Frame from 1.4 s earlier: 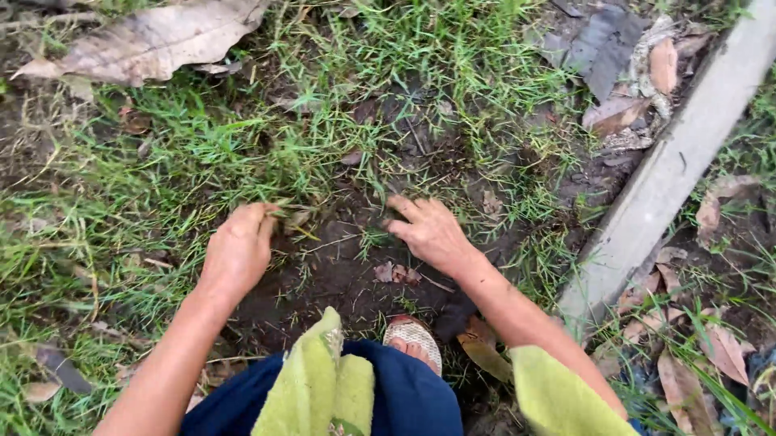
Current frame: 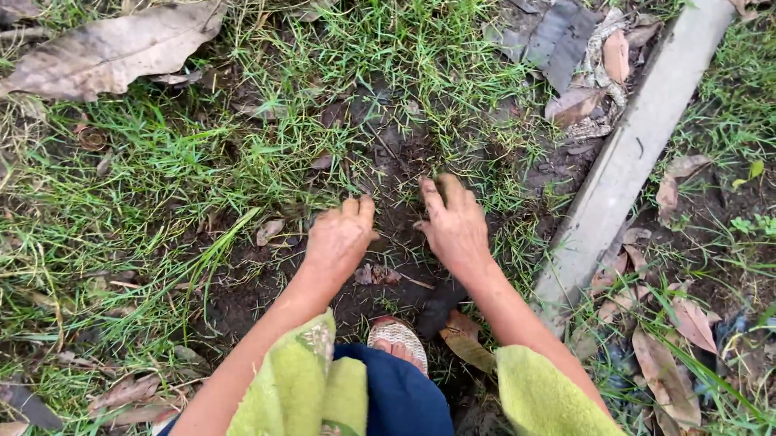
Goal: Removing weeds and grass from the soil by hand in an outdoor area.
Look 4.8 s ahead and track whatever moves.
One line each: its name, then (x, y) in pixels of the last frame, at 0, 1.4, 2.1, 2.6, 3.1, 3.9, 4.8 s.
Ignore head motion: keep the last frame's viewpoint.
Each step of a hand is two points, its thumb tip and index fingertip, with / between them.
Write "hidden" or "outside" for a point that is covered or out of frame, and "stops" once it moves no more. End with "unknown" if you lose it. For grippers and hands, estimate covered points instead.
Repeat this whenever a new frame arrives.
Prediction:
left hand: (382, 239)/(361, 201) (393, 197)/(396, 191) (301, 187)/(291, 162) (299, 191)/(286, 165) (295, 198)/(290, 169) (307, 205)/(295, 176) (283, 206)/(285, 191)
right hand: (424, 222)/(426, 181) (449, 190)/(456, 169) (456, 165)/(435, 141) (449, 220)/(444, 217) (479, 118)/(477, 109) (470, 167)/(454, 149) (432, 140)/(441, 89)

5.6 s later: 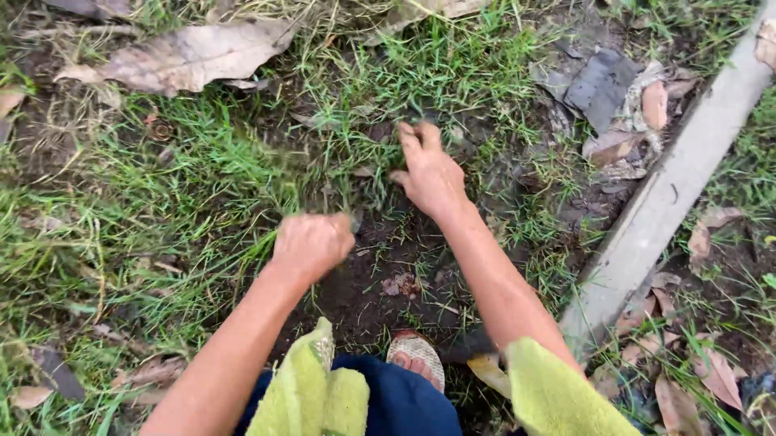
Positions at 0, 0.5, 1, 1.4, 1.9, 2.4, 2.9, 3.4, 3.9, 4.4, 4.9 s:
long-bladed grass tuft: (255, 248) (204, 202) (255, 290) stops
left hand: (335, 223)/(327, 236) (298, 233)/(307, 215) (288, 173)/(281, 184) (273, 235)/(262, 240) (274, 212)/(246, 196) (196, 231)/(200, 225) (288, 250)/(274, 242) (229, 246)/(236, 191) (277, 209)/(282, 228) (122, 339)/(52, 309) (258, 241)/(268, 203)
right hand: (396, 173)/(406, 124) (408, 198)/(402, 195) (365, 244)/(367, 241) (320, 143)/(312, 131) (406, 235)/(401, 226) (324, 210)/(343, 219) (344, 206)/(344, 160) (324, 246)/(335, 252) (388, 165)/(399, 166) (322, 223)/(310, 198) (336, 216)/(333, 215)

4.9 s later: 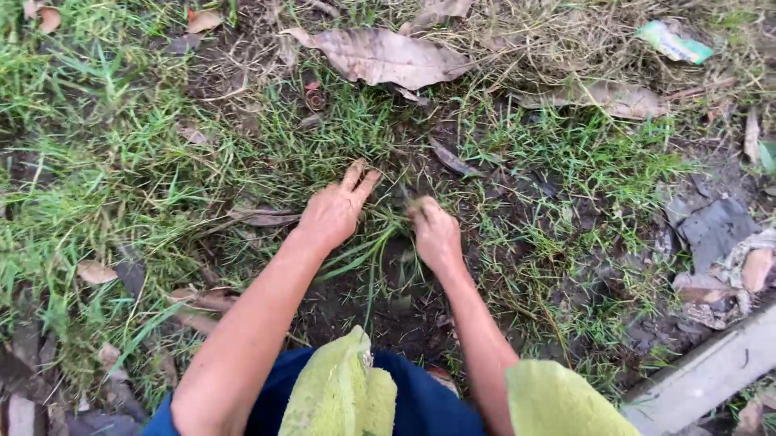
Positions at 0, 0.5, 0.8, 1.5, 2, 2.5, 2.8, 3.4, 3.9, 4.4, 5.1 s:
long-bladed grass tuft: (373, 242) (373, 242) (373, 242) (373, 242) (373, 242) (367, 260) (371, 251) (410, 293) stops
left hand: (348, 203)/(370, 175) (370, 193)/(366, 197) (356, 219)/(351, 224) (348, 260)/(332, 236) (178, 228)/(183, 225) (314, 227)/(310, 213) (307, 235)/(312, 209) (323, 244)/(316, 203) (310, 258)/(314, 218) (173, 303)/(175, 264) (306, 193)/(285, 134)
right hand: (419, 210)/(414, 209) (443, 257)/(437, 210) (414, 253)/(406, 244) (413, 253)/(413, 228) (494, 244)/(494, 250) (398, 208)/(392, 213) (393, 231)/(382, 205) (546, 235)/(534, 227) (511, 260)/(552, 218) (507, 268)/(527, 216) (524, 253)/(536, 229)

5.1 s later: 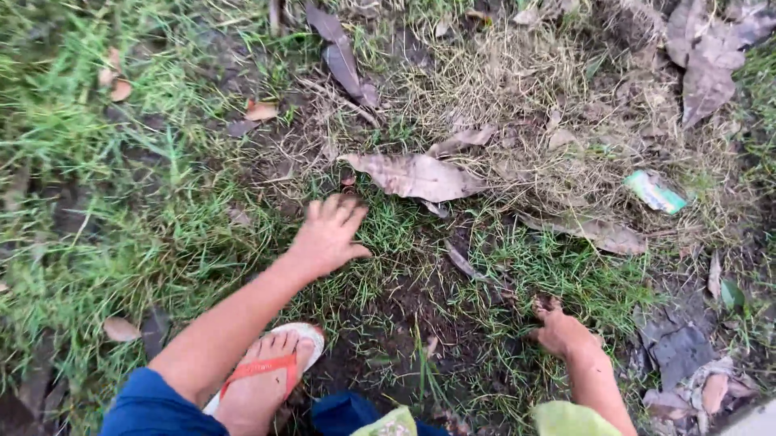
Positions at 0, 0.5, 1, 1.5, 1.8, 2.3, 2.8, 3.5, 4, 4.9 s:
large dry leaf: (418, 177) (418, 177) (418, 177) (432, 109) outside stops
left hand: (372, 253)/(363, 205) (434, 213)/(430, 216) (460, 227)/(463, 190) (389, 95)/(383, 96) (356, 96)/(352, 88) (395, 175)/(398, 168) (326, 184)/(336, 186) (414, 172)/(411, 170) (360, 181)/(356, 190) (382, 196)/(386, 199)
right hand: (531, 332)/(539, 313) (533, 312)/(537, 284) (535, 324)/(540, 286) (564, 326)/(554, 306) (442, 225)/(455, 196) (364, 262)/(356, 265) (410, 230)/(416, 210) (404, 230)/(397, 231) (406, 224)/(401, 225) (426, 234)/(409, 249)

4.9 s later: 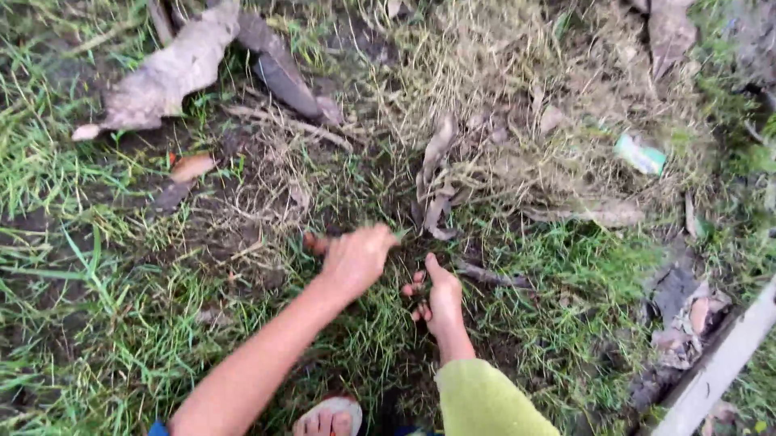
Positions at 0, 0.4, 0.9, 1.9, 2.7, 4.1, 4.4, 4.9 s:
left hand: (378, 239)/(382, 237) (338, 206)/(334, 224) (372, 221)/(369, 203) (382, 262)/(385, 258) (307, 305)/(327, 271) (316, 353)/(319, 316) (371, 330)/(371, 322) (360, 312)/(352, 315)
right hand: (433, 260)/(418, 279) (429, 262)/(417, 284) (420, 259)/(409, 279) (421, 269)/(410, 288) (425, 265)/(414, 284) (426, 319)/(419, 288) (406, 327)/(396, 320) (491, 314)/(486, 308)

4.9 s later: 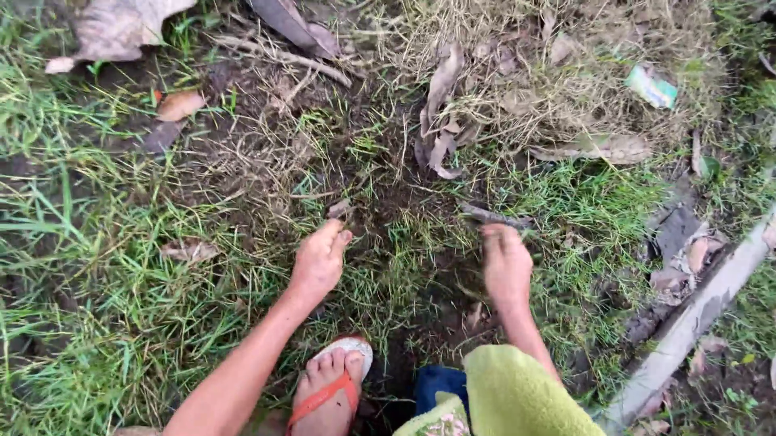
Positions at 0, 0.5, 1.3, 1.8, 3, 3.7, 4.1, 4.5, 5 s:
left hand: (349, 234)/(341, 238) (242, 260)/(234, 237) (356, 190)/(362, 202) (330, 262)/(346, 231) (268, 207)/(272, 172) (325, 195)/(330, 197) (233, 156)/(227, 125) (272, 223)/(302, 205) (280, 176)/(294, 152)
right hand: (484, 238)/(480, 233) (396, 252)/(380, 245) (429, 229)/(411, 224) (415, 259)/(418, 248) (422, 255)/(410, 231) (462, 207)/(462, 200) (331, 243)/(318, 214) (340, 258)/(333, 257) (464, 246)/(458, 238)

